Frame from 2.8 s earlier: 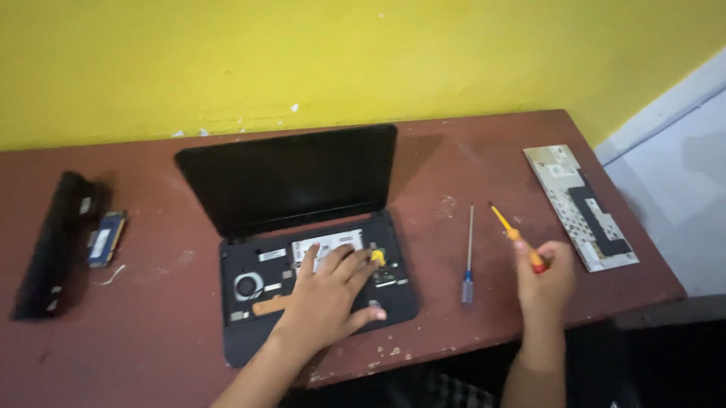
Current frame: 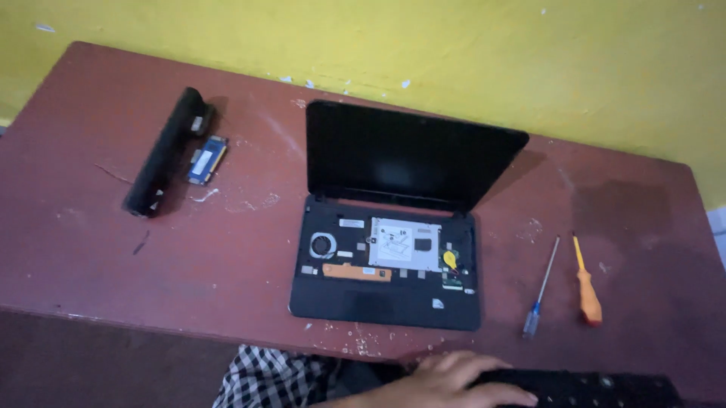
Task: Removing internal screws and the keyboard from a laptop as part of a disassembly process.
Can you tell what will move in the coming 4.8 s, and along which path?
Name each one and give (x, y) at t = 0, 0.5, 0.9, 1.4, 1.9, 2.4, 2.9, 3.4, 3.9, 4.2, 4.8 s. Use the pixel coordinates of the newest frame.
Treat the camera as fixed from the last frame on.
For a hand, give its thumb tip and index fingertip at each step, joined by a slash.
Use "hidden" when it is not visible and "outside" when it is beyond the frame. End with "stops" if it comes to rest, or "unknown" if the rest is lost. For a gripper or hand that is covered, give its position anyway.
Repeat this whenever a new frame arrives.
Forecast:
black laptop keyboard: (567, 390) (441, 256) (421, 232) (468, 198) (496, 313) (476, 253) (423, 234) (416, 238) (414, 239) (415, 240) (408, 239)
left hand: outside/(532, 397) (388, 310)/(431, 242) (376, 263)/(403, 232) (399, 232)/(426, 209) (461, 285)/(469, 306) (436, 375)/(446, 254) (365, 295)/(386, 232) (362, 296)/(382, 238) (360, 299)/(379, 239) (358, 301)/(378, 243) (353, 303)/(372, 243)
right hand: (455, 407)/(454, 377) (465, 290)/(468, 264) (454, 267)/(456, 256) (529, 284)/(543, 280) (571, 360)/(554, 289) (499, 344)/(508, 334) (477, 298)/(452, 282) (469, 281)/(461, 269) (478, 299)/(470, 289) (455, 282)/(459, 260) (463, 258)/(463, 256)

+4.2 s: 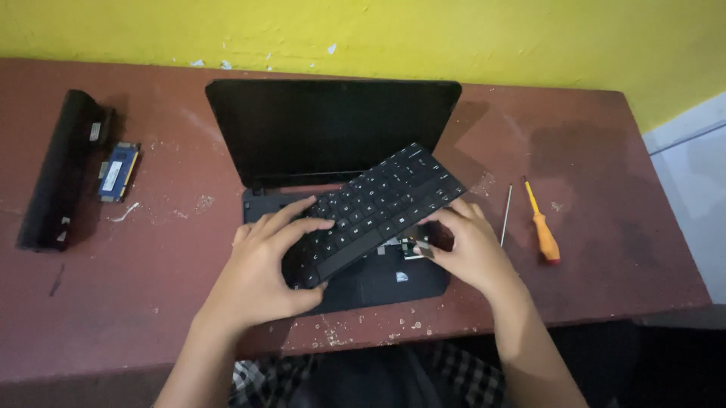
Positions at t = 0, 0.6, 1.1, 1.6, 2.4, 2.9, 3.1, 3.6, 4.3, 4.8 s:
black laptop keyboard: (369, 215) (362, 216) (363, 216) (366, 219) (377, 229) (371, 225) (369, 226) (370, 223) (372, 226) (366, 229)
right hand: (420, 249)/(420, 226) (424, 224)/(424, 221) (434, 235)/(431, 234) (418, 249)/(420, 240) (442, 230)/(441, 237) (420, 240)/(417, 225) (418, 244)/(413, 219) (419, 249)/(422, 247) (422, 248)/(429, 246) (425, 264)/(416, 251)

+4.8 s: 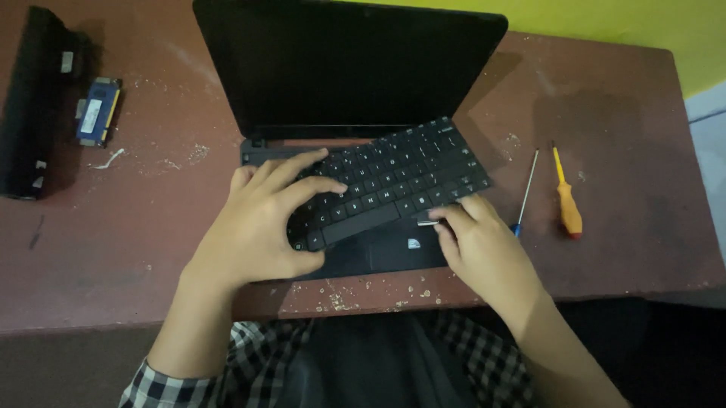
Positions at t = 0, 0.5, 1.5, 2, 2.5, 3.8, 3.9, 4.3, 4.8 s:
black laptop keyboard: (380, 185) (385, 173) (394, 181) (388, 172) (386, 173) (384, 175) (384, 174) (384, 176) (382, 185)
right hand: (441, 227)/(431, 212) (440, 229)/(428, 215) (436, 217)/(439, 202) (434, 199)/(427, 182) (434, 211)/(432, 199) (433, 216)/(437, 212) (434, 216)/(439, 219) (432, 217)/(438, 204) (445, 209)/(446, 156)

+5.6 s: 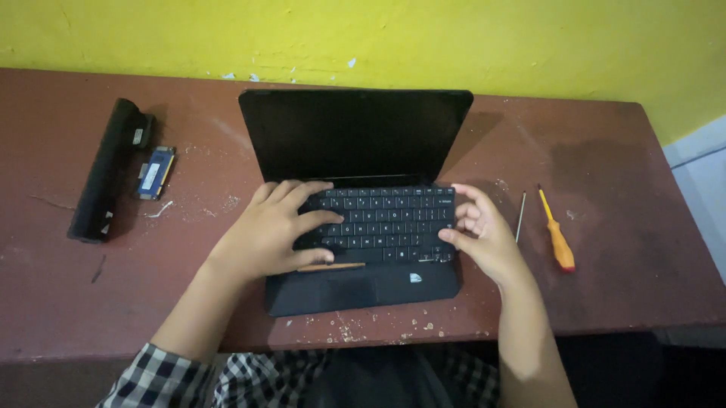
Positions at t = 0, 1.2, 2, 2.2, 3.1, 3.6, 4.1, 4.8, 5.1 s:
black HP laptop: (360, 195) (360, 195) (360, 195) (360, 195) (360, 195) (360, 195) (361, 200) (378, 247) (371, 256)
black laptop keyboard: (369, 224) (362, 231) (352, 231) (352, 231) (352, 231) (352, 231) (352, 231) hidden hidden
left hand: (333, 259)/(337, 218) (352, 255)/(337, 204) (281, 208)/(268, 189) (284, 206)/(272, 186) (270, 222)/(255, 193) (328, 124)/(320, 71) (317, 130)/(327, 100) (344, 295)/(364, 273) (360, 337)/(375, 312)
right hand: (439, 235)/(455, 186) (409, 237)/(422, 194) (430, 200)/(438, 188) (428, 196)/(434, 187) (418, 212)/(421, 187) (406, 227)/(416, 202) (391, 232)/(394, 197) (497, 222)/(510, 218) (511, 250)/(519, 242)

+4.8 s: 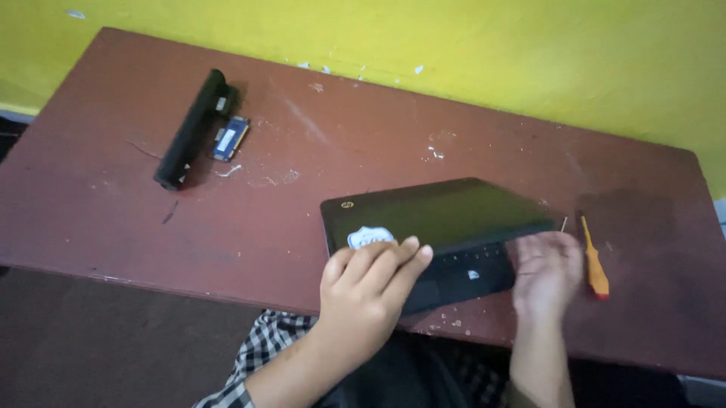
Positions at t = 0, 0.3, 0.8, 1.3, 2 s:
black HP laptop: (429, 240) (428, 244) (418, 251) (428, 209) (464, 209)
black laptop battery: (195, 129) (195, 129) (195, 129) (195, 129) (196, 110)
left hand: (408, 268)/(427, 252) (406, 315)/(424, 295) (371, 343)/(382, 295) (192, 184)/(189, 162) (202, 134)/(206, 129)
right hand: (538, 242)/(551, 240) (553, 267)/(562, 260) (382, 314)/(399, 263) (374, 294)/(377, 244) (553, 288)/(573, 263)

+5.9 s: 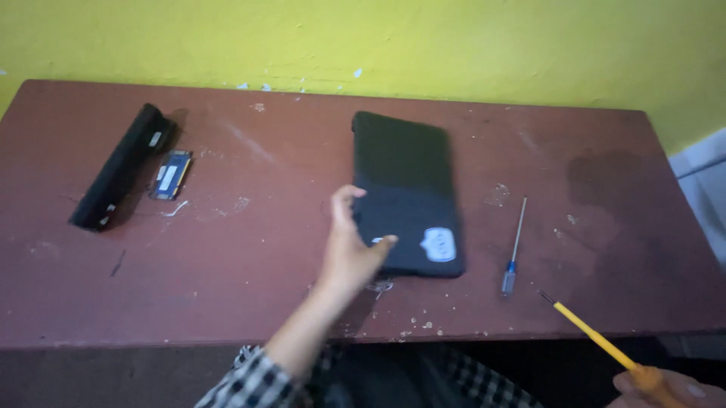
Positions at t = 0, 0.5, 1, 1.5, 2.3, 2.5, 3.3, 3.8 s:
black HP laptop: (406, 195) (404, 189) (393, 248) (399, 263) (400, 263) (398, 265) (377, 227) (371, 217)
orange and yellow screwdriver: hidden (635, 355) (588, 334) (504, 309) (493, 314) (485, 308) (475, 252) (478, 282)
left hand: (391, 240)/(363, 196) (334, 275)/(369, 245) (354, 311)/(321, 283) (338, 319)/(337, 303) (336, 319)/(339, 304) (340, 319)/(340, 303) (314, 279)/(354, 259) (371, 280)/(361, 250)

